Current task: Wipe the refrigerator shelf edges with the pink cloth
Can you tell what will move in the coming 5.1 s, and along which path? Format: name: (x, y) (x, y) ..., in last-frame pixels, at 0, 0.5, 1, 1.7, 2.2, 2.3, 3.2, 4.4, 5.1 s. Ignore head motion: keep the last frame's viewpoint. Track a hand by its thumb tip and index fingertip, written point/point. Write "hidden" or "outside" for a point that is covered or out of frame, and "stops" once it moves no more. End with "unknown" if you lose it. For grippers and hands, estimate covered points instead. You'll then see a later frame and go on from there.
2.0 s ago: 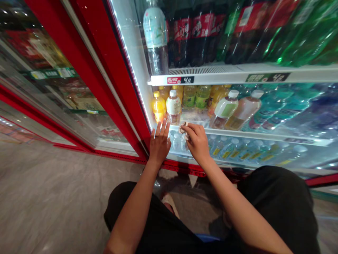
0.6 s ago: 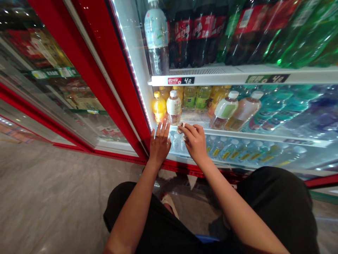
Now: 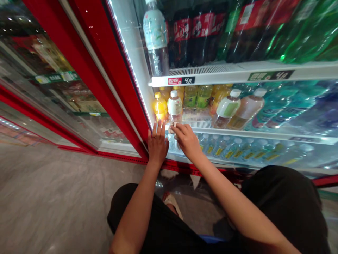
pale pink cloth: (173, 129) (175, 131) (172, 127) (167, 130) (159, 126) (157, 125) (143, 124) (160, 132) (161, 131)
left hand: (165, 138)/(164, 123) (169, 139)/(172, 127) (168, 133)/(170, 127) (163, 130)/(167, 128) (156, 127)/(159, 123) (153, 127)/(156, 122) (142, 130)/(142, 123) (159, 131)/(159, 129) (160, 130)/(160, 128)
right hand: (178, 135)/(169, 127) (175, 132)/(172, 124) (179, 139)/(176, 127) (184, 146)/(177, 131) (181, 148)/(174, 134) (181, 149)/(173, 134) (182, 151)/(174, 137) (189, 154)/(186, 139) (193, 154)/(191, 138)

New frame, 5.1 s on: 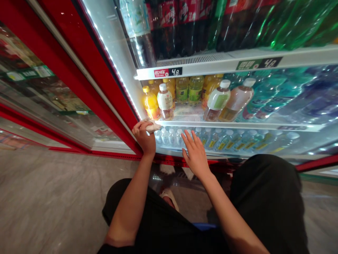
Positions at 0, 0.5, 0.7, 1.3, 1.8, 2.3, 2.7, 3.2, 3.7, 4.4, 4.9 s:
pale pink cloth: (152, 127) (151, 132) (157, 133) (159, 131) (162, 133) (163, 132) (163, 132) (162, 131) (162, 132) (165, 132) (162, 131)
left hand: (151, 126)/(151, 124) (153, 129)/(152, 130) (157, 131)/(156, 131) (160, 129)/(158, 129) (164, 129)/(162, 130) (164, 130)/(163, 130) (164, 129)/(163, 130) (165, 129)/(162, 129) (166, 129)/(163, 129) (166, 129)/(164, 129) (165, 128)/(162, 128)
right hand: (185, 149)/(182, 133) (188, 149)/(185, 134) (188, 148)/(185, 133) (189, 149)/(187, 133) (191, 149)/(188, 134) (191, 149)/(190, 134) (191, 150)/(189, 135) (192, 150)/(189, 135) (192, 151)/(188, 136) (192, 151)/(189, 136) (192, 150)/(191, 135)

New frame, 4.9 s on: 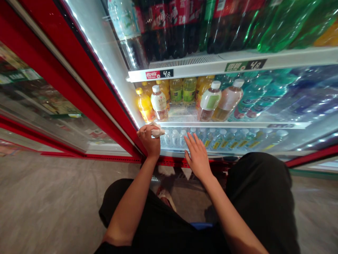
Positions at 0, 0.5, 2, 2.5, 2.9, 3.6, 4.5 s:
pale pink cloth: (157, 132) (156, 129) (168, 133) (166, 133) (166, 133) (168, 134) (170, 134)
left hand: (159, 129)/(156, 129) (158, 125)/(155, 126) (169, 128)/(168, 130) (167, 127)/(166, 130) (167, 128)/(167, 130) (167, 129)/(168, 131) (168, 129)/(169, 131)

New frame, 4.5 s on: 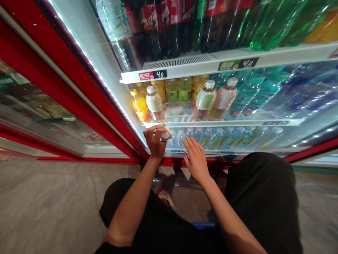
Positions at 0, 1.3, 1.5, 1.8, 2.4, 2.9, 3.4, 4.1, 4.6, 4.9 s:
pale pink cloth: (166, 135) (166, 132) (172, 132) (181, 133) (189, 130) (186, 131) (194, 129) (194, 135) (199, 135) (197, 134)
left hand: (164, 130)/(166, 132) (169, 129)/(166, 129) (172, 132)/(173, 132) (178, 138)/(179, 132) (173, 136)/(174, 135) (175, 135)/(177, 130) (173, 134)/(176, 132) (175, 136)/(179, 136) (177, 137)/(180, 136) (179, 138)/(182, 137)
right hand: (186, 153)/(182, 140) (189, 150)/(186, 134) (184, 146)/(182, 129) (187, 140)/(179, 129) (195, 133)/(188, 127) (188, 138)/(188, 126) (194, 132)/(192, 126) (194, 136)/(191, 131) (198, 136)/(196, 131) (196, 135)/(194, 130)

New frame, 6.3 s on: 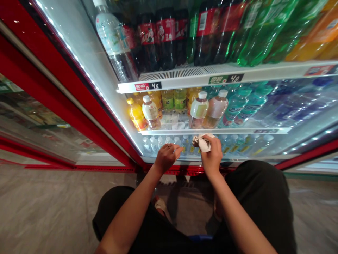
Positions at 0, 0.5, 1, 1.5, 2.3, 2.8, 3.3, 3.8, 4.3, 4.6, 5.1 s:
pale pink cloth: (202, 143) (206, 141) (208, 142) (208, 142) (216, 140) (214, 142) (215, 142) (212, 141) (214, 142) (215, 141) (217, 141)
left hand: (179, 150)/(183, 149) (179, 151)/(184, 149) (180, 152)/(184, 150) (181, 150)/(186, 149) (183, 154)/(188, 150) (213, 146)/(205, 137) (210, 144)/(210, 137) (206, 145)/(214, 138) (208, 144)/(214, 139) stops
right hand: (202, 143)/(202, 137) (205, 142)/(205, 138) (207, 142)/(207, 137) (207, 142)/(207, 137) (215, 141)/(212, 134) (220, 147)/(212, 137) (223, 153)/(215, 141) (229, 151)/(219, 146) (241, 146)/(230, 145) (237, 151)/(228, 148) (239, 155)/(228, 147)

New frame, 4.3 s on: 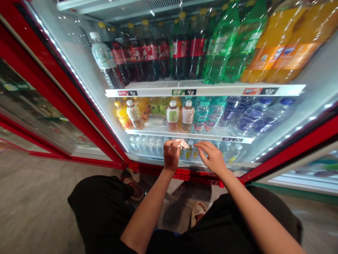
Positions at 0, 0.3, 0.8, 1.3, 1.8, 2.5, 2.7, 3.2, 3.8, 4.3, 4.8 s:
pale pink cloth: (181, 144) (181, 143) (185, 143) (186, 144) (191, 145) (190, 143) (190, 144) (199, 145) (197, 146) (207, 148) (209, 143)
left hand: (177, 145)/(180, 141) (177, 144)/(178, 140) (179, 144)/(180, 140) (184, 145)/(183, 140) (188, 148)/(187, 142) (181, 153)/(185, 145) (179, 153)/(182, 146) (182, 155)/(185, 148) (187, 158)/(190, 150) (187, 159)/(190, 152) (187, 161)/(190, 154)
right hand: (199, 148)/(192, 147) (197, 153)/(191, 150) (199, 156)/(191, 149) (193, 155)/(189, 145) (195, 148)/(190, 144) (193, 150)/(187, 142) (194, 151)/(187, 144) (201, 151)/(195, 144) (201, 153)/(196, 146) (211, 150)/(205, 144) (210, 149)/(207, 140)

